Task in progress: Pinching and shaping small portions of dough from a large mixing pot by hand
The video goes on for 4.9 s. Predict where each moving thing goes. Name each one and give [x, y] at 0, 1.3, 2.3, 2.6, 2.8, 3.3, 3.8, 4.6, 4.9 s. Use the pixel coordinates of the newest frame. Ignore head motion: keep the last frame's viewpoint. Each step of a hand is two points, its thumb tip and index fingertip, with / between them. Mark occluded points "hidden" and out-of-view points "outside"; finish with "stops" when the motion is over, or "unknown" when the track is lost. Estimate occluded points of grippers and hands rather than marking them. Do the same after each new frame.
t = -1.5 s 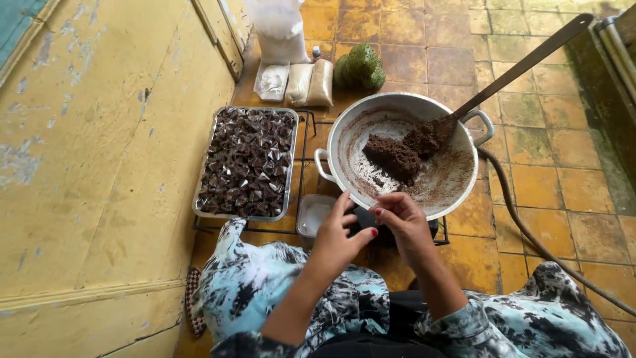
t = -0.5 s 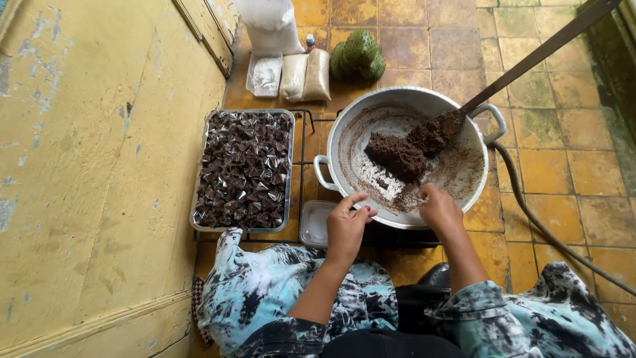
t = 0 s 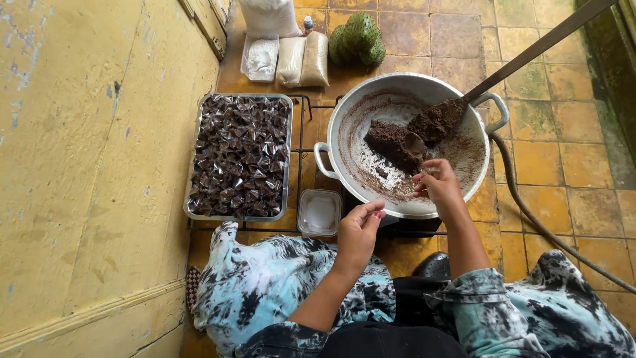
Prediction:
small metal spoon: [421, 159] [410, 169] [401, 185] [412, 182] [408, 189] [415, 187] [408, 190] [415, 174] [412, 168]
clear plastic wrapper: [384, 211] [376, 214] [371, 208] [374, 212] [376, 213] [370, 210] [365, 196] [364, 196] [359, 189]
small portion of brown dough: hidden hidden [392, 176] [396, 175] [396, 181] [397, 183] [399, 185] [397, 161] [409, 147]
left hand: [377, 215]/[384, 201] [367, 218]/[377, 204] [361, 211]/[369, 199] [361, 212]/[371, 201] [363, 214]/[374, 204] [359, 213]/[369, 201] [358, 202]/[367, 190] [358, 206]/[366, 189] [360, 200]/[360, 181]
right hand: [425, 181]/[425, 168] [408, 178]/[407, 172] [406, 188]/[402, 185] [412, 189]/[408, 185] [407, 193]/[404, 188] [414, 187]/[413, 186] [407, 197]/[405, 191] [443, 182]/[429, 175] [419, 197]/[417, 178]

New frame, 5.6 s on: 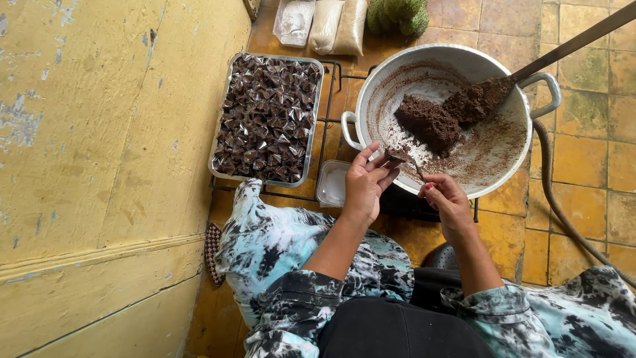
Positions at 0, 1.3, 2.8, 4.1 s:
small metal spoon: [414, 167] [422, 173] [431, 164] [456, 175]
small portion of brown dough: [395, 155] [389, 159] [384, 164] [389, 168]
left hand: [388, 169]/[377, 144] [381, 172]/[371, 148] [379, 176]/[372, 150] [379, 177]/[379, 157]
right hand: [428, 185]/[424, 177] [431, 187]/[433, 177] [439, 183]/[440, 175] [463, 181]/[464, 173]

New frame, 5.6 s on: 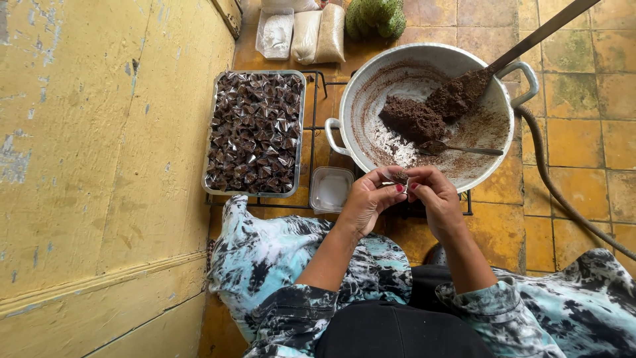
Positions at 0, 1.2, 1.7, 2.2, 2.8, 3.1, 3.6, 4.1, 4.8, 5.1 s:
clear plastic wrapper: [400, 183] [407, 184] [428, 205] [414, 183] [412, 184] [412, 187] [411, 189] [411, 192] [401, 189] [408, 192]
small portion of brown dough: [400, 179] [408, 181] [429, 209] [415, 181] [412, 183] [413, 187] [412, 188] [408, 186] [403, 185] [408, 188]
left hand: [401, 187]/[399, 169] [398, 179]/[402, 172] [420, 199]/[423, 193] [408, 189]/[408, 175] [403, 185]/[409, 173] [405, 189]/[412, 176] [405, 191]/[411, 179] [412, 196]/[415, 181] [390, 178]/[398, 167] [398, 183]/[401, 175]
right hand: [414, 186]/[408, 170] [419, 185]/[418, 180] [429, 186]/[427, 180] [429, 178]/[424, 169] [425, 182]/[406, 166] [435, 181]/[400, 164] [431, 182]/[396, 162] [416, 185]/[397, 160] [413, 178]/[408, 175] [419, 179]/[415, 180]

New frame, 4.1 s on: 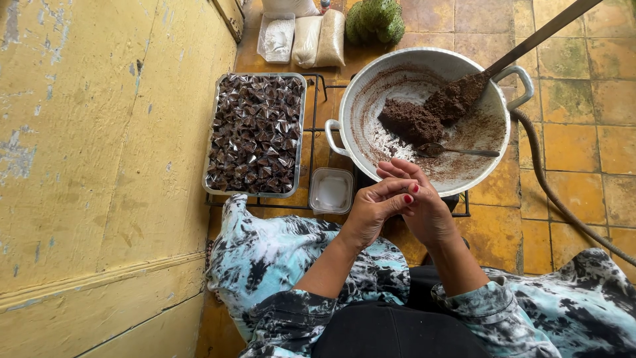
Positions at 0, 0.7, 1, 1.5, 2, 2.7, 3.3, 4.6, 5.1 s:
clear plastic wrapper: [409, 192] [400, 189] [406, 192] [406, 194] [399, 184] [403, 186] [407, 187] [403, 188] [403, 191]
left hand: [410, 196]/[413, 182] [389, 178]/[396, 168] [396, 183]/[400, 176] [397, 184]/[399, 183] [390, 178]/[392, 173] [396, 183]/[398, 176] [401, 185]/[402, 177] [398, 186]/[398, 177] [396, 186]/[393, 173]
right hand: [414, 185]/[395, 161] [411, 179]/[407, 176] [417, 179]/[413, 181] [413, 180]/[411, 186] [405, 190]/[404, 176] [410, 187]/[408, 178] [417, 184]/[415, 181] [410, 185]/[408, 182] [415, 181]/[401, 174]

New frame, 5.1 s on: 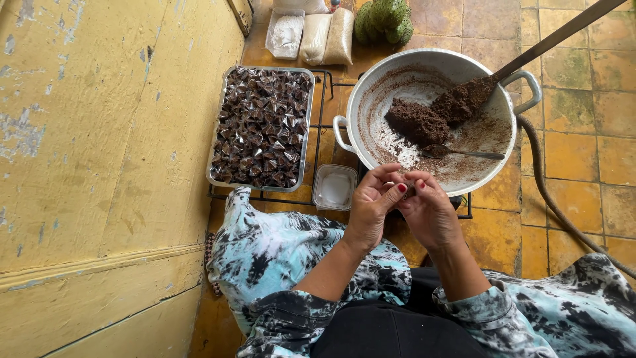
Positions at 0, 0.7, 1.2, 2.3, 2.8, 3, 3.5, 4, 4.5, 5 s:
left hand: [403, 183]/[400, 171] [405, 185]/[403, 174] [402, 184]/[401, 176] [338, 189]/[337, 179] [284, 187]/[293, 171] [304, 187]/[306, 172] [319, 188]/[319, 176] [325, 190]/[327, 180] [315, 181]/[320, 173] [333, 194]/[327, 177]
right hand: [422, 179]/[408, 172] [415, 185]/[414, 180] [414, 185]/[413, 180] [278, 135]/[280, 123] [339, 190]/[334, 189] [332, 187]/[329, 185] [319, 186]/[319, 183] [324, 183]/[326, 178] [339, 181]/[344, 181] [347, 175]/[342, 178]

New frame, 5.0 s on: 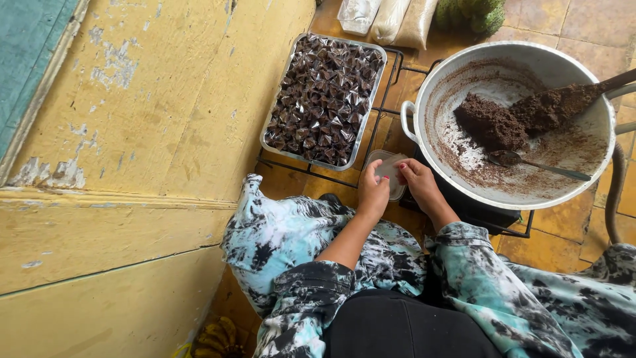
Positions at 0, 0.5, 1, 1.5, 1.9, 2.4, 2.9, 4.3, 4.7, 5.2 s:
small metal spoon: [537, 166] [537, 166] [537, 166] [537, 166] [537, 166] [537, 166] [537, 166] [518, 142] [516, 124] [488, 136]
clear plastic wrapper: [390, 169] [389, 176] [385, 171] [436, 161] [450, 111] [499, 111] [487, 106] [477, 106] [481, 103] [481, 97]
left hand: [385, 180]/[381, 162] [380, 167]/[383, 163] [376, 168]/[377, 159] [426, 161]/[429, 139] [446, 119]/[459, 106] [474, 123]/[489, 105] [461, 118]/[476, 102] [451, 121]/[469, 107] [457, 109]/[475, 97] [457, 103]/[471, 93]
right hand: [401, 164]/[394, 166] [390, 172]/[390, 170] [391, 183]/[389, 166] [397, 184]/[394, 166] [403, 188]/[393, 178] [402, 189]/[398, 182] [410, 177]/[405, 170] [540, 151]/[533, 150] [533, 132]/[530, 128] [491, 142]/[489, 134]

